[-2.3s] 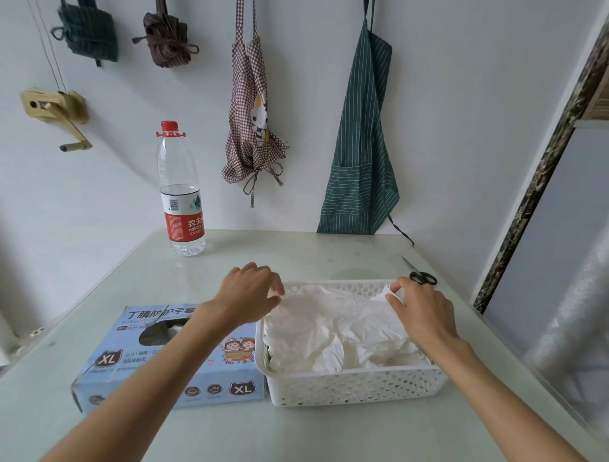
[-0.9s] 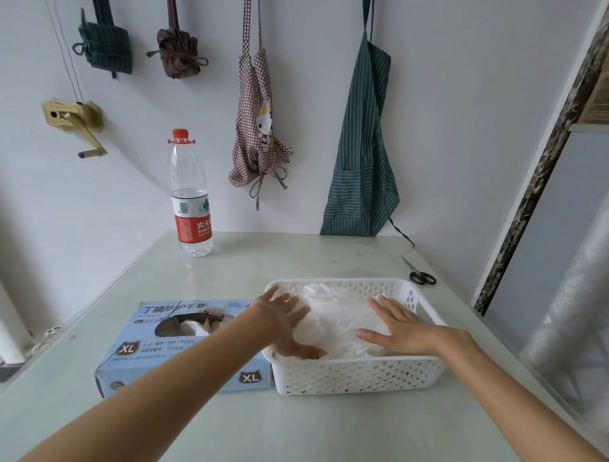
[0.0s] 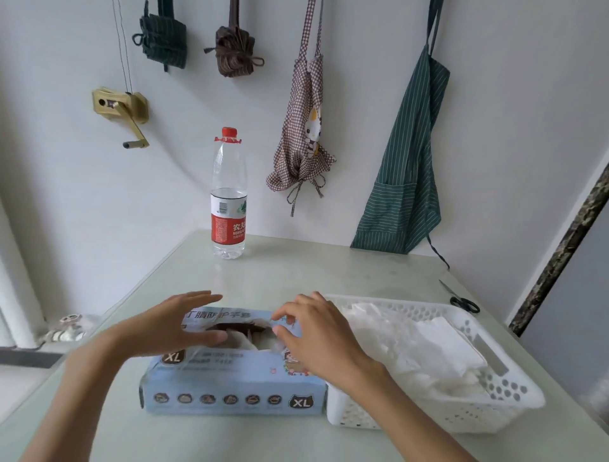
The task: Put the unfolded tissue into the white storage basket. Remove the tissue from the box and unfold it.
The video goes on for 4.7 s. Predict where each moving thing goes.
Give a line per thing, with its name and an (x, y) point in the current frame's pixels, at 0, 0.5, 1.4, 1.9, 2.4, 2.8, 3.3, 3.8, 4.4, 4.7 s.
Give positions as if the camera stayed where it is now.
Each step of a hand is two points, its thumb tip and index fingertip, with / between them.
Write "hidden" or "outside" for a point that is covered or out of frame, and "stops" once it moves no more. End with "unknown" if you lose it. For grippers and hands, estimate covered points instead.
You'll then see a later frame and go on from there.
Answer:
white disposable glove: (243, 339) (229, 337) (239, 330) (240, 308) (257, 298) (318, 256) (407, 279) (386, 337) (397, 347) (391, 347)
left hand: (230, 339)/(228, 292) (233, 355)/(234, 299) (244, 289)/(243, 276) (212, 273)/(228, 274) (213, 277)/(223, 274) (266, 240)/(274, 248) (334, 251)/(343, 252) (350, 286)/(364, 288) (368, 342)/(351, 330) (345, 302)/(347, 298)
right hand: (273, 317)/(268, 309) (243, 322)/(248, 337) (261, 306)/(261, 315) (267, 293)/(264, 290) (300, 269)/(296, 274) (377, 205)/(365, 213) (479, 233)/(464, 238) (444, 302)/(443, 311) (448, 305)/(449, 304) (445, 312)/(452, 297)

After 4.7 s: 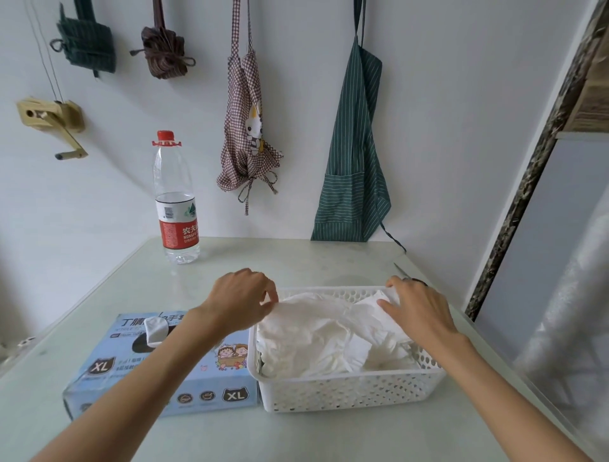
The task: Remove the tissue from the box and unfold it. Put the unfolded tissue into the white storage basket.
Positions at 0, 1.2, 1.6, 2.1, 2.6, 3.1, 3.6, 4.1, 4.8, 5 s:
white disposable glove: (157, 331) (157, 331) (157, 331) (157, 331) (157, 331) (142, 338) (168, 331) (149, 328) (141, 313) (149, 306)
left hand: (279, 293)/(283, 289) (322, 339)/(311, 296) (318, 359)/(309, 306) (285, 333)/(291, 306) (141, 320)/(158, 299) (138, 346)/(148, 315) (175, 333)/(188, 294) (132, 320)/(135, 311) (150, 280)/(151, 299) (137, 301)/(143, 295)
right hand: (380, 292)/(387, 278) (359, 356)/(343, 311) (367, 344)/(359, 300) (380, 327)/(362, 316) (240, 311)/(229, 309) (175, 330)/(178, 343) (185, 302)/(182, 314) (195, 323)/(196, 325) (185, 307)/(189, 302) (197, 290)/(190, 286)

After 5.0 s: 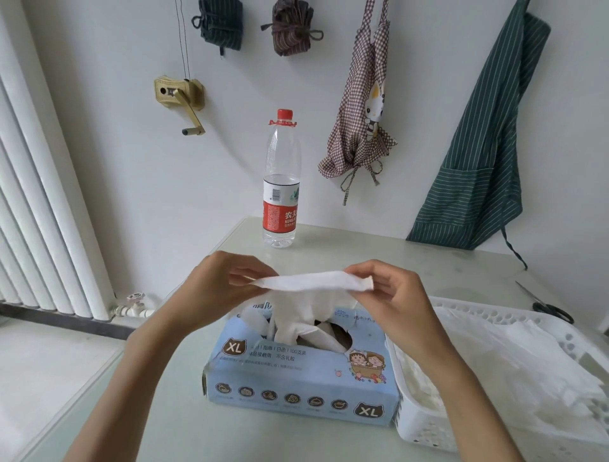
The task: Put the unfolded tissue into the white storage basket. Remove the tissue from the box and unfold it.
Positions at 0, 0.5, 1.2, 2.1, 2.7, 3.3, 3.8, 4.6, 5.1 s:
white disposable glove: (304, 297) (336, 261) (541, 265) (508, 367) stops
white disposable glove: hidden hidden (322, 336) (322, 336) (322, 336) (322, 336) (322, 336) (301, 310) (318, 314)
left hand: (273, 286)/(279, 280) (280, 239)/(293, 249) (378, 225)/(399, 218) (452, 282)/(453, 269) (476, 408)/(431, 317) (471, 378)/(419, 304) (282, 322)/(289, 306) (299, 272)/(299, 280) (317, 291)/(319, 260)
right hand: (342, 285)/(337, 279) (399, 208)/(391, 212) outside (550, 327)/(550, 302) (492, 407)/(491, 329) (563, 356)/(536, 318) (368, 306)/(360, 287) (315, 309)/(324, 284) (346, 283)/(334, 288)

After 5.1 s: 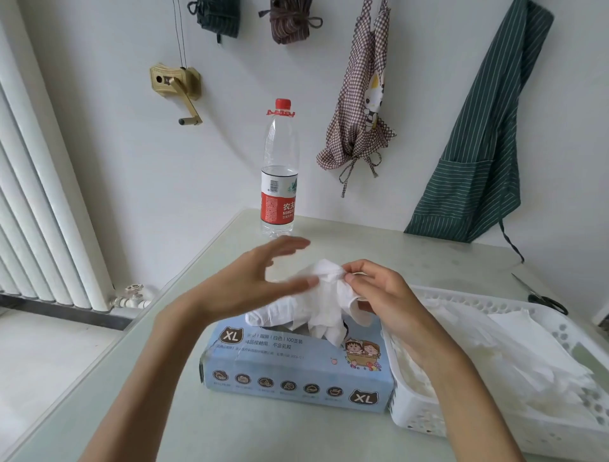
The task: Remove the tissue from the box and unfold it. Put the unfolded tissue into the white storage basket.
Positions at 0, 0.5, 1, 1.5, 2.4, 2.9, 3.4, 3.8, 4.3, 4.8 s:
white disposable glove: (314, 303) (317, 291) (411, 258) (546, 261) (526, 361) stops
white disposable glove: hidden hidden hidden (322, 326) (322, 326) (322, 326) (322, 326) (322, 326) (305, 327) (305, 313)
left hand: (314, 281)/(316, 250) (309, 266)/(307, 267) (335, 243)/(341, 248) (402, 229)/(413, 222) (446, 282)/(453, 273) (483, 393)/(440, 312) (478, 366)/(419, 294) (284, 312)/(266, 279) (296, 358)/(264, 282) (302, 324)/(281, 265)
right hand: (342, 273)/(331, 278) (339, 271)/(334, 278) (462, 216)/(448, 205) outside/(607, 215) (554, 323)/(560, 303) (505, 367)/(510, 320) (523, 371)/(524, 324) (356, 314)/(343, 305) (318, 329)/(319, 322) (293, 278)/(307, 303)

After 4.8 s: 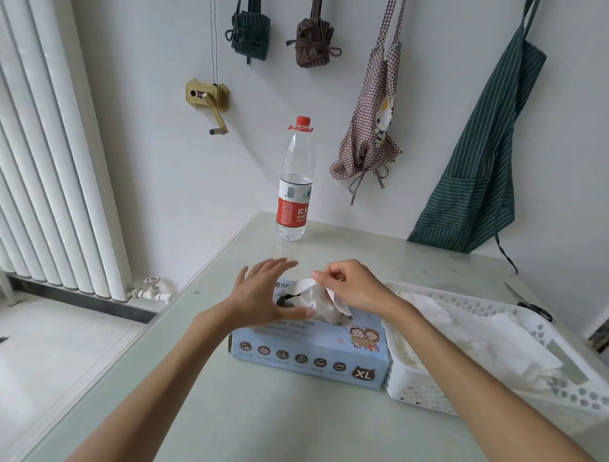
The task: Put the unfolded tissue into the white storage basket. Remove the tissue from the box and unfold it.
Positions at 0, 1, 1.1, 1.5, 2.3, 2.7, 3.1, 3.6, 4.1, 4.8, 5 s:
white disposable glove: (319, 300) (315, 306) (312, 306) (319, 299) (310, 275) (326, 270) (321, 264) (421, 269) (481, 273) (478, 210) (449, 276)
left hand: (316, 309)/(298, 261) (309, 300)/(317, 286) (313, 303)/(316, 289) (306, 292)/(321, 258) (288, 231)/(289, 245) (315, 254)/(319, 216) (329, 244)/(328, 235) (363, 275)/(366, 262) (432, 248)/(432, 265) (417, 158)/(426, 170) (424, 235)/(423, 239)
right hand: (310, 271)/(320, 292) (324, 304)/(325, 302) (316, 308)/(322, 306) (318, 268)/(319, 273) (334, 255)/(333, 254) (334, 237)/(337, 232) (329, 276)/(327, 253) (461, 230)/(448, 224) (532, 211)/(501, 221) (549, 169)/(527, 176) (524, 243)/(510, 256)

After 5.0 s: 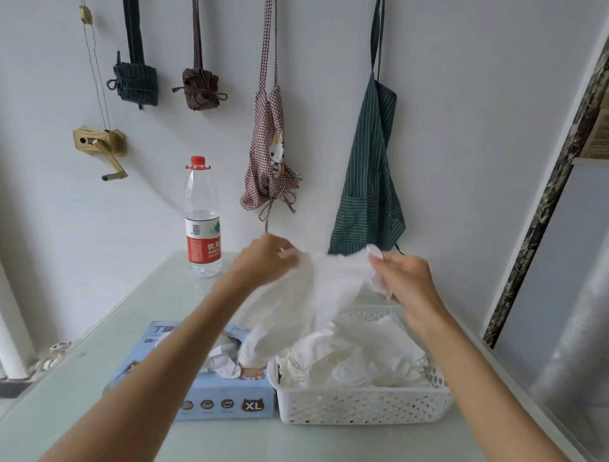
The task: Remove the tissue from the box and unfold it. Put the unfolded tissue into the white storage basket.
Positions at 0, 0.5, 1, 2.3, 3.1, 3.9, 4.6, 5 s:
white disposable glove: (309, 293) (349, 342) (350, 346) stops
white disposable glove: (221, 357) (221, 357) (221, 357) (221, 357) (189, 350) (189, 330) (190, 330) (179, 329)
left hand: (297, 258)/(298, 261) (323, 302)/(309, 297) (323, 312)/(306, 320) (341, 377)/(329, 320) (190, 350)/(194, 342) (195, 299)/(202, 295) (205, 344)/(202, 316) (179, 314)/(179, 306)
right hand: (370, 254)/(365, 266) (397, 309)/(397, 303) (392, 313)/(397, 294) (364, 374)/(374, 326) (201, 362)/(217, 350) (217, 317)/(219, 293) (208, 310)/(203, 306) (213, 323)/(216, 324)

